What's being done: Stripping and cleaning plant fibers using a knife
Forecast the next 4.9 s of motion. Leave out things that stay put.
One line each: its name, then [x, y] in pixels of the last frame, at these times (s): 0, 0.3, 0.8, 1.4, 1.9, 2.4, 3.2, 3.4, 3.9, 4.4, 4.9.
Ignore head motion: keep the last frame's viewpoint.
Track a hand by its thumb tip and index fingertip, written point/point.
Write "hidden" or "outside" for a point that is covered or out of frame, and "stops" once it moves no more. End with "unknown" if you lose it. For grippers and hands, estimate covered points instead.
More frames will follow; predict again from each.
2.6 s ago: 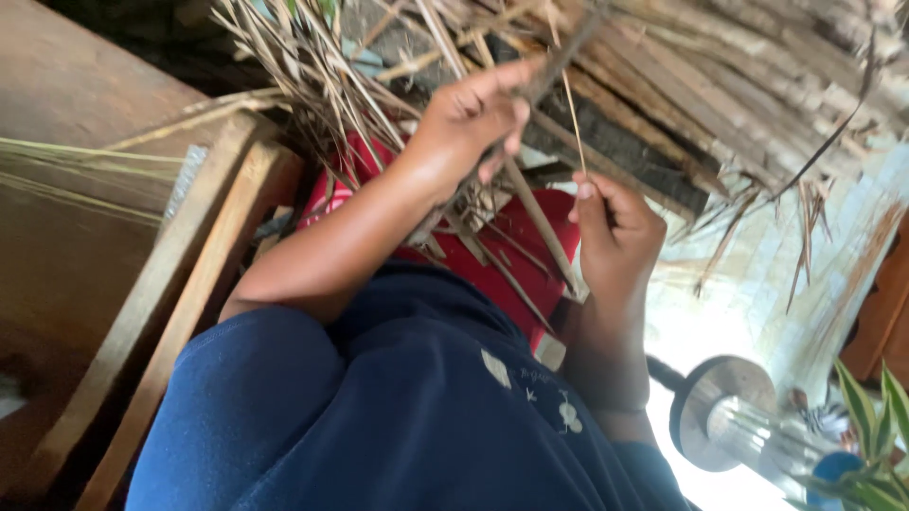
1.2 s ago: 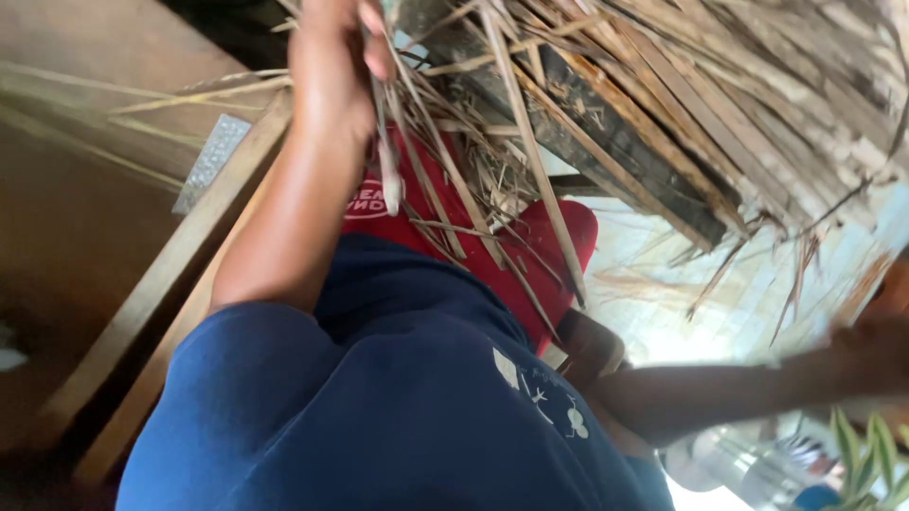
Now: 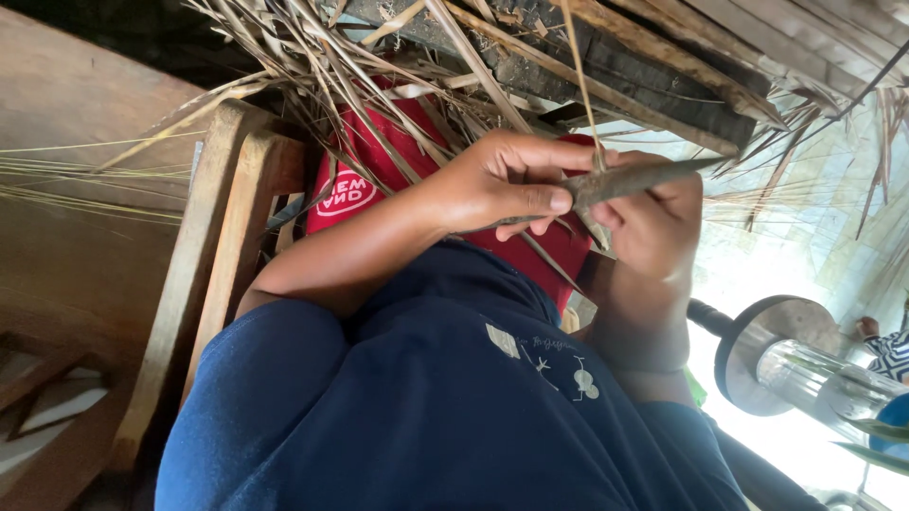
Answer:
long dark metal knife: [596, 186] [587, 204] [570, 149] [564, 161] [567, 111] [554, 137] [547, 124] [544, 151] [560, 156] [548, 123] [549, 106]
thin palm leaf midrib: [585, 92] [560, 88] [576, 63] [561, 72] [586, 51] [570, 77] [557, 70] [546, 69] [555, 72] [559, 72] [556, 63]
left hand: [572, 205]/[612, 157] [558, 206]/[597, 171] [546, 163]/[581, 111] [541, 168]/[576, 142] [535, 120]/[564, 74] [536, 139]/[565, 103] [528, 135]/[565, 99] [530, 155]/[569, 127] [546, 160]/[579, 127] [535, 125]/[555, 79] [532, 124]/[559, 91]
right hand: [604, 175]/[599, 174] [608, 177]/[586, 199] [574, 148]/[566, 156] [569, 151]/[552, 167] [584, 139]/[571, 151] [577, 153]/[565, 175] [565, 151]/[544, 160] [561, 156]/[543, 164] [568, 147]/[555, 182] [573, 151]/[546, 164] [570, 155]/[545, 153]

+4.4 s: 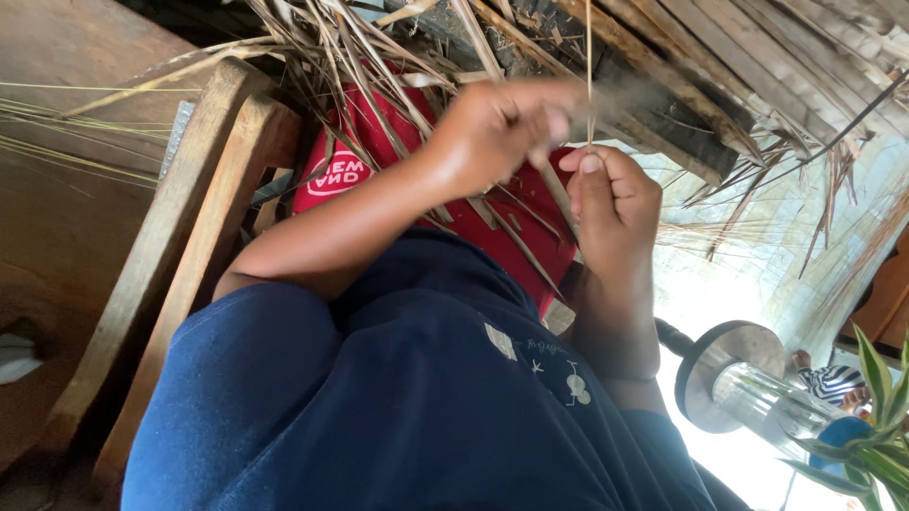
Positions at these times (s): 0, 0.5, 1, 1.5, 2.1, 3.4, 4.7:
long dark metal knife: [575, 125] [579, 109] [566, 170] [581, 159] [589, 154] [475, 66] [594, 190]
thin palm leaf midrib: [589, 78] [589, 68] [594, 86] [583, 83] [579, 66] [552, 80] [600, 108]
left hand: [561, 126]/[588, 83] [559, 124]/[591, 95] [556, 173]/[605, 163] [561, 162]/[598, 121] [570, 154]/[605, 122] [491, 40]/[506, 21] [574, 189]/[605, 164]
right hand: [593, 156]/[563, 166] [589, 160]/[563, 156] [592, 161]/[569, 157] [588, 161]/[579, 193] [587, 145]/[573, 176] [664, 238]/[646, 272] [608, 186]/[585, 218]

